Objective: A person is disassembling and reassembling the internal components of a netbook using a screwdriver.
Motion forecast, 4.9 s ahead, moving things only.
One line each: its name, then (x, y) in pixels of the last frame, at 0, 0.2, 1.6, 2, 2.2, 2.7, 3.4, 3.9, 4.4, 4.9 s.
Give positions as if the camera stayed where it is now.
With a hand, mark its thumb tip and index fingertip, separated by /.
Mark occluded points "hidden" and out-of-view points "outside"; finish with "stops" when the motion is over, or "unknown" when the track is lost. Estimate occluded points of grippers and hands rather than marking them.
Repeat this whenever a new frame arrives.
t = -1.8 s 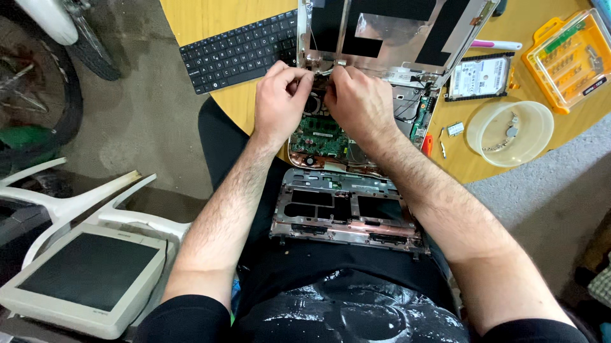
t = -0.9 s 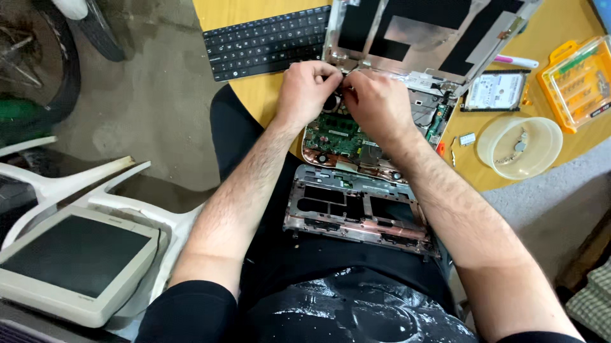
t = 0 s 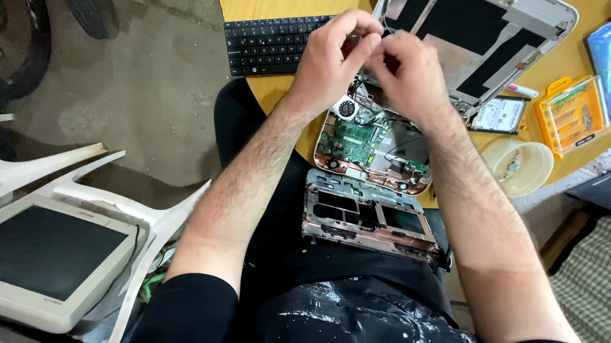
thin grey antenna wire: (384, 34) (387, 53) (404, 50) (394, 69) (397, 61) (417, 50) (416, 76) (416, 90) (415, 90) (419, 87)
left hand: (376, 37)/(379, 34) (372, 68)/(372, 60) (355, 88)/(356, 89) (355, 88)/(354, 93) (357, 88)/(354, 92) (364, 76)/(362, 86) (356, 79)/(355, 88) (353, 88)/(355, 84) stops
right hand: (371, 52)/(379, 64) (388, 30)/(386, 34) (373, 51)/(380, 54) (378, 60)/(379, 66) (378, 51)/(389, 58) (382, 55)/(388, 50) (370, 67)/(370, 70) (374, 55)/(378, 62) stops

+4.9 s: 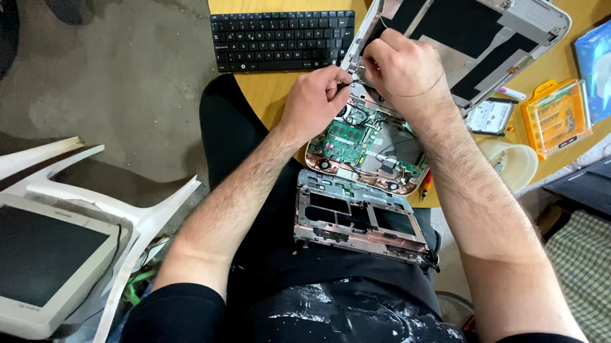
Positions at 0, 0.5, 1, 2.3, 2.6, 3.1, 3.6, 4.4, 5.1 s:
thin grey antenna wire: (418, 94) (428, 92) (429, 91) (401, 46) (401, 46) (401, 46) (395, 58) (432, 40) (343, 56)
left hand: (348, 91)/(349, 87) (352, 73)/(346, 47) (349, 77)/(346, 59) (383, 114)/(380, 117) (349, 133)/(347, 134) (366, 115)/(357, 116) (359, 91)/(359, 85) (355, 93)/(355, 92) (353, 96)/(350, 85)
right hand: (372, 55)/(375, 59) (372, 61)/(378, 65) (373, 60)/(377, 65) (370, 163)/(379, 165) (382, 185)/(383, 182) (362, 123)/(360, 119) (407, 156)/(396, 160) (412, 75)/(419, 71) (377, 72)/(374, 66)

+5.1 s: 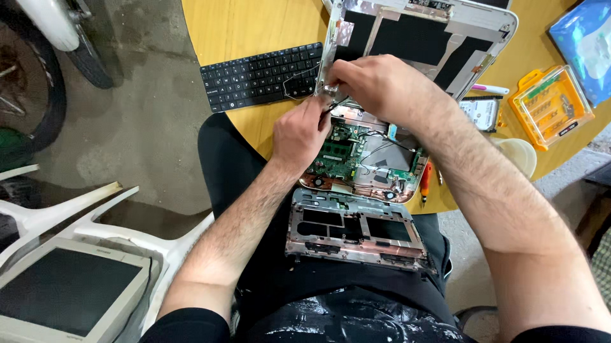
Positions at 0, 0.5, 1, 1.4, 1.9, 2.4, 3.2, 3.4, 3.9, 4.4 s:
thin grey antenna wire: (288, 84) (285, 76) (291, 78) (297, 80) (299, 80) (285, 71) (355, 107) (355, 109) (347, 106) (340, 103)
left hand: (329, 114)/(322, 105) (333, 110)/(330, 106) (334, 107)/(336, 95) (330, 113)/(331, 88) (332, 106)/(330, 105) (334, 102)/(332, 97) (331, 106)/(317, 92) (326, 106)/(323, 97) (323, 102)/(320, 94) (322, 94)/(313, 78)
right hand: (338, 91)/(335, 85) (330, 94)/(330, 84) (330, 91)/(333, 85) (335, 81)/(334, 81) (338, 94)/(338, 86) (335, 116)/(335, 106) (375, 149)/(370, 126) (391, 165)/(387, 146) (401, 185)/(402, 185) (367, 165)/(375, 155)

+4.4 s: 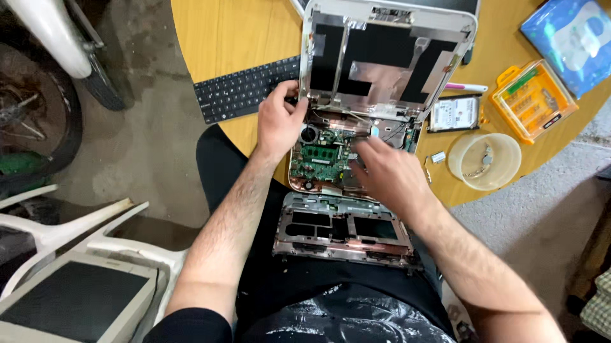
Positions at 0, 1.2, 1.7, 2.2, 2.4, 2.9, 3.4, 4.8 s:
left hand: (305, 101)/(297, 87) (304, 97)/(300, 87) (308, 101)/(300, 88) (305, 106)/(302, 89) (301, 102)/(300, 88) (299, 105)/(298, 94) (303, 102)/(297, 90) (302, 111)/(303, 101)
right hand: (351, 165)/(359, 156) (325, 116)/(329, 118) (326, 117)/(330, 120) (321, 118)/(327, 120) (321, 117)/(327, 119) (320, 112)/(329, 118) (314, 110)/(325, 116) (322, 121)/(329, 121)

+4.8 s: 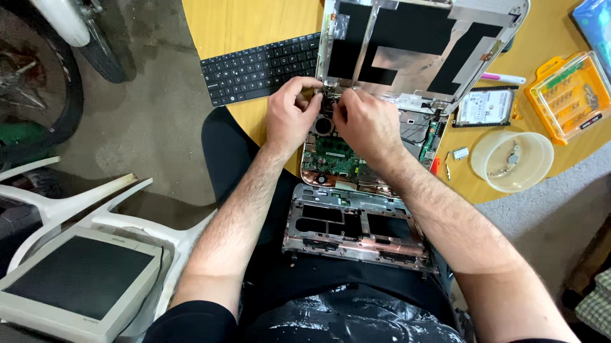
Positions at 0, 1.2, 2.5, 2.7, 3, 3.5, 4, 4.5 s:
left hand: (318, 97)/(320, 87) (321, 92)/(310, 77) (325, 102)/(314, 74) (327, 101)/(320, 86) (322, 101)/(319, 85) (323, 101)/(318, 84) (323, 102)/(319, 85) (317, 105)/(312, 83)
right hand: (339, 109)/(347, 109) (333, 95)/(341, 98) (343, 104)/(355, 104) (344, 116)/(342, 101) (343, 117)/(339, 98) (337, 124)/(330, 98) (328, 128)/(328, 101) (343, 140)/(332, 107)

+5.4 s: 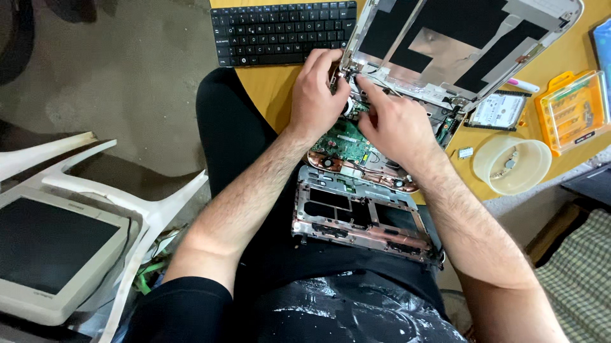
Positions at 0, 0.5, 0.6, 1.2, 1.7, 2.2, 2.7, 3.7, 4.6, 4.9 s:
orange-handled screwdriver: (445, 161) (445, 161) (445, 161) (445, 161) (445, 161) (445, 161) (445, 161) (445, 161) (446, 171) (443, 186)
left hand: (339, 79)/(343, 54) (345, 75)/(342, 55) (344, 76)/(342, 57) (347, 76)/(344, 46) (345, 75)/(345, 48) (344, 74)/(346, 51) (346, 74)/(341, 56) stops
right hand: (367, 115)/(360, 77) (368, 114)/(357, 77) (367, 114)/(360, 78) (369, 111)/(360, 75) (362, 109)/(356, 71) (365, 113)/(355, 71) (369, 111)/(353, 75) (443, 184)/(438, 182) (435, 186)/(451, 171) (434, 199)/(443, 198)

